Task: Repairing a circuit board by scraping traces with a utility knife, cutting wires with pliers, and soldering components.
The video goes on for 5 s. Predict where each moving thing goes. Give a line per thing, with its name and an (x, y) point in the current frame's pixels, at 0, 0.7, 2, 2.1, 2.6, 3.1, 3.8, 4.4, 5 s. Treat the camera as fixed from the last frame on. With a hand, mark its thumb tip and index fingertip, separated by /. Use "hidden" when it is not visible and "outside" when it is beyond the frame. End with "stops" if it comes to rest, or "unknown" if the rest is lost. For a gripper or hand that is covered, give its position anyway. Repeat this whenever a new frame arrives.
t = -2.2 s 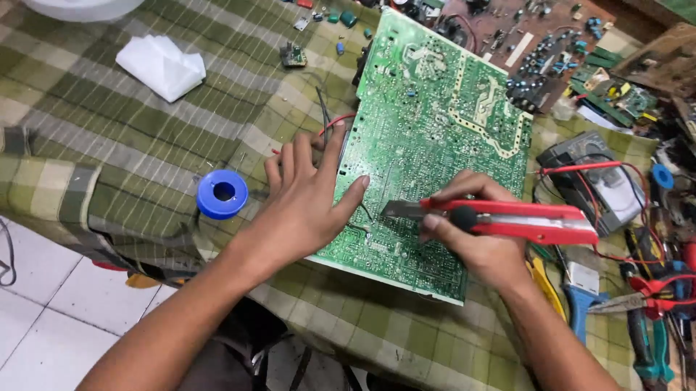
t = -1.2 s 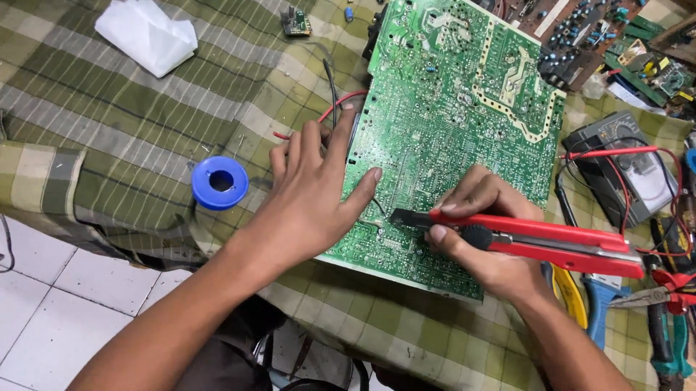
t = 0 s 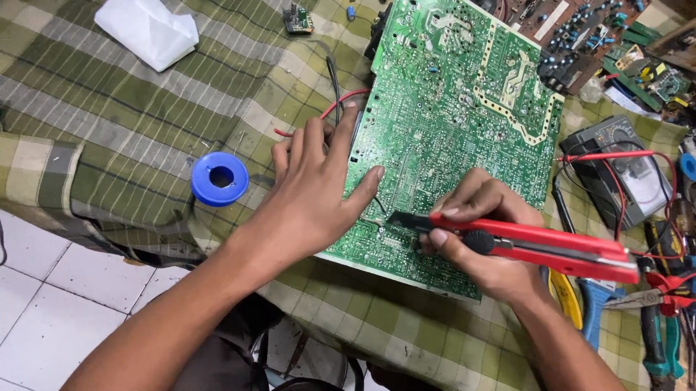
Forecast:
right hand: (436, 231)/(453, 222) (430, 240)/(447, 231) (427, 240)/(444, 230) (433, 232)/(450, 223) (426, 237)/(442, 230) (426, 234)/(447, 226) (429, 241)/(448, 236) (433, 243)/(453, 239) (429, 238)/(451, 234)

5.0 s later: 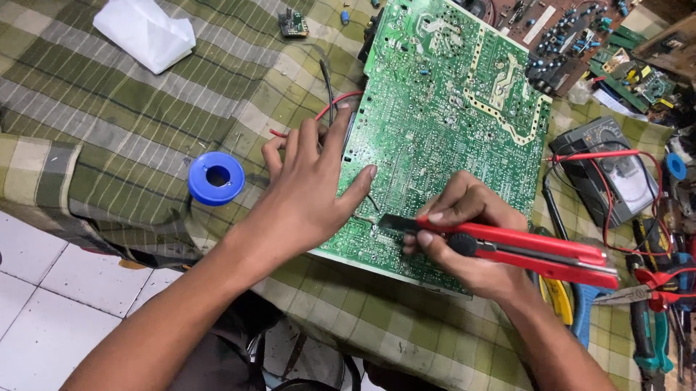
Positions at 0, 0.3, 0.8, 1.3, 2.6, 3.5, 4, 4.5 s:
right hand: (419, 232)/(441, 228) (417, 242)/(436, 237) (418, 233)/(435, 230) (420, 236)/(437, 230) (421, 223)/(443, 222) (422, 226)/(448, 228) (425, 228)/(445, 227) (431, 223)/(450, 219)

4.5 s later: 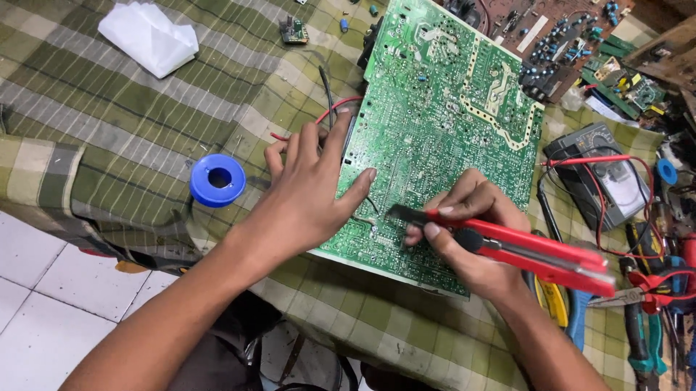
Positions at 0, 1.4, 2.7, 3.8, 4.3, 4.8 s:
right hand: (428, 223)/(447, 220) (422, 226)/(441, 225) (416, 235)/(436, 234) (421, 245)/(438, 242) (426, 236)/(445, 235) (428, 238)/(444, 235)

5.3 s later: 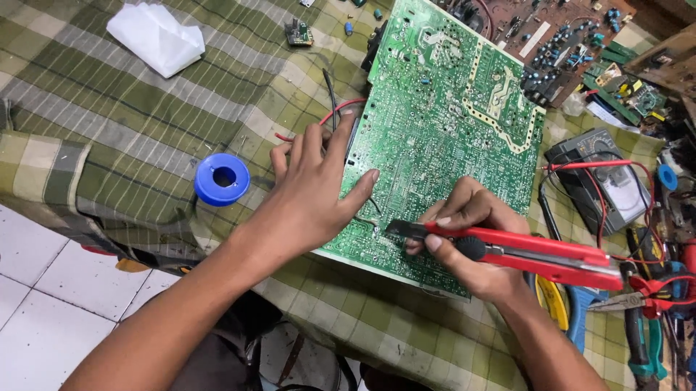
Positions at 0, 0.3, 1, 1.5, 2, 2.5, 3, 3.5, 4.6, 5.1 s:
right hand: (430, 235)/(448, 233) (420, 236)/(442, 232) (421, 227)/(438, 221) (422, 223)/(439, 218) (423, 222)/(443, 218) (425, 230)/(446, 229) (425, 228)/(445, 224) (424, 224)/(443, 221) stops

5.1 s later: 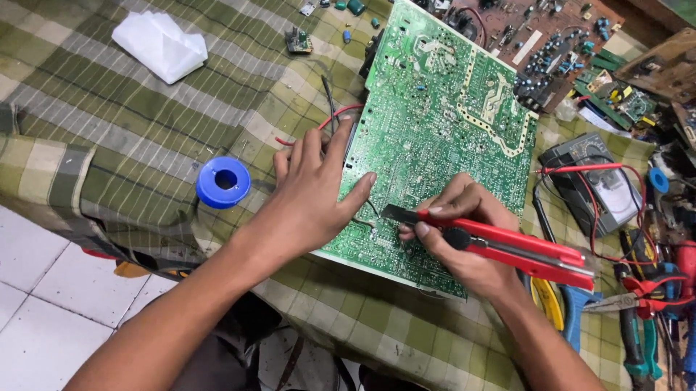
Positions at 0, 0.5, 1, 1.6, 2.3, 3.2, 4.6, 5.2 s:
red utility knife: (495, 243) (496, 241) (497, 242) (496, 246) (495, 243) (496, 244) (553, 217) (565, 229)
large green circuit board: (430, 157) (430, 157) (430, 157) (430, 157) (430, 157) (430, 157) (453, 172) (446, 167)
left hand: (372, 174)/(350, 120) (372, 175)/(349, 118) (371, 174)/(348, 118) (371, 174)/(348, 118) (372, 175)/(349, 119) (372, 174)/(348, 118) (413, 167)/(374, 120) (402, 179)/(332, 138)
right hand: (419, 224)/(434, 220) (425, 223)/(441, 216) (426, 223)/(441, 218) (421, 227)/(439, 224) (422, 223)/(439, 220) (424, 222)/(440, 220) (555, 237)/(578, 203) (546, 176)/(562, 154)

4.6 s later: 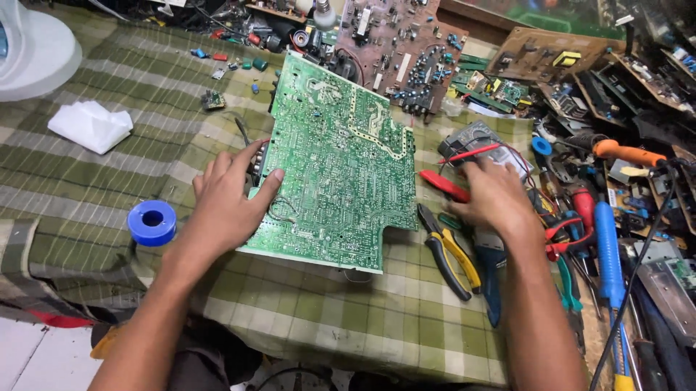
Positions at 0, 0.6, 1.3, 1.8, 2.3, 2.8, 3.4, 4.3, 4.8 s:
large green circuit board: (328, 169) (334, 169) (301, 179) (316, 181) (327, 173) (323, 177) stops
thin white wire: (357, 280) (357, 280) (357, 280) (357, 280) (357, 280) (296, 282) (334, 248) (344, 272) (384, 230)
left hand: (284, 170)/(259, 144) (265, 178)/(224, 163) (216, 178)/(182, 178) (234, 127)/(209, 125) (237, 129)/(227, 109) (261, 170)/(264, 143) (317, 253)/(316, 249) (313, 290)/(313, 289) (371, 255)/(379, 222)
right hand: (449, 207)/(461, 176) (416, 159)/(432, 141) (402, 191)/(403, 192) (400, 197)/(429, 160) (325, 307)/(307, 290) (307, 287)/(312, 288) (346, 251)/(345, 250) (405, 235)/(410, 233) (397, 240)/(402, 222)

